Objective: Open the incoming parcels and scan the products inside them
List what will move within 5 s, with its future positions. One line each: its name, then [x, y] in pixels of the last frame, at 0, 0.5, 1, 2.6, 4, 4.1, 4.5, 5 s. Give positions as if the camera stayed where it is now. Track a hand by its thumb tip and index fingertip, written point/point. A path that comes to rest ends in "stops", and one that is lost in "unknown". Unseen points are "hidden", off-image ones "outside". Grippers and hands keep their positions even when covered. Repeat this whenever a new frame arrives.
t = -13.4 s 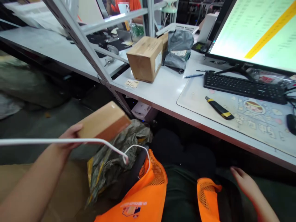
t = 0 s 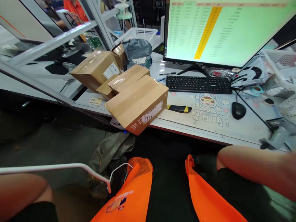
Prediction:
brown cardboard parcel with white lettering: [138, 105] [138, 105] [138, 105] [188, 113] [182, 112] [195, 115] [213, 113] [210, 111]
black and yellow utility knife: [179, 109] [179, 109] [174, 109] [157, 79] stops
grey handheld barcode scanner: [282, 134] [282, 134] [282, 134] [282, 134] [257, 152] [278, 166] [230, 175] [246, 179]

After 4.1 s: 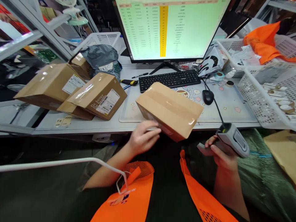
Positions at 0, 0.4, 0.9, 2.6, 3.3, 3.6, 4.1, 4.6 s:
brown cardboard parcel with white lettering: [169, 111] [183, 106] [181, 104] [163, 99] [154, 108] [161, 108] [159, 109] [158, 109]
black and yellow utility knife: [129, 82] [129, 82] [129, 82] [129, 82] [129, 82] [129, 82] [129, 82] [129, 72]
grey handheld barcode scanner: [230, 141] [201, 157] [209, 155] [233, 106] [231, 108] stops
left hand: [155, 134]/[156, 124] [171, 116]/[164, 100] [157, 106]/[158, 98] [160, 123]/[162, 112] [135, 126]/[139, 120] [144, 125]/[147, 121] [139, 125]/[141, 122] [138, 127]/[139, 123]
right hand: [209, 145]/[211, 146] [194, 163]/[197, 157] [201, 157]/[206, 151] [230, 106]/[232, 105] [181, 83]/[185, 79] [179, 82]/[184, 80] [139, 75]/[138, 74] [130, 78]/[128, 74]

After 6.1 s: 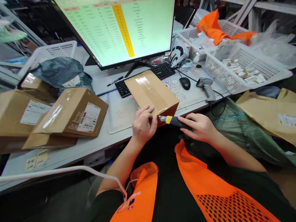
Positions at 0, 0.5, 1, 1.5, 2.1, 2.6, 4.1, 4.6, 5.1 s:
brown cardboard parcel with white lettering: [152, 96] [150, 95] [128, 105] [126, 105] [125, 101] [127, 103] [143, 105] [147, 110] [145, 111]
black and yellow utility knife: [175, 121] [188, 112] [202, 111] [177, 116] [164, 105] [180, 87] [192, 84] [191, 86] [189, 88]
left hand: [154, 116]/[153, 119] [154, 117]/[153, 120] [102, 125]/[103, 115] [85, 106]/[88, 97] [144, 112]/[141, 109] [135, 117]/[129, 108] [141, 123]/[138, 115] [155, 94]/[161, 77] [156, 96]/[167, 86]
right hand: [182, 128]/[178, 118] [192, 120]/[189, 110] [202, 117]/[200, 109] [180, 121]/[174, 113] [169, 110]/[163, 104] [183, 91]/[179, 84] [194, 87]/[194, 84] [170, 91]/[165, 88] [166, 96]/[164, 88]

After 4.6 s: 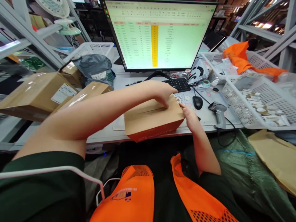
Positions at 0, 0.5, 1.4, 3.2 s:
white printed paper card: hidden hidden [157, 106] [164, 102]
left hand: [166, 107]/[176, 92] [166, 109]/[179, 102] [163, 80]/[168, 79] [151, 106]/[152, 111]
right hand: [181, 108]/[177, 103] [175, 112]/[175, 103] [181, 114]/[183, 100] [197, 107]/[189, 96]

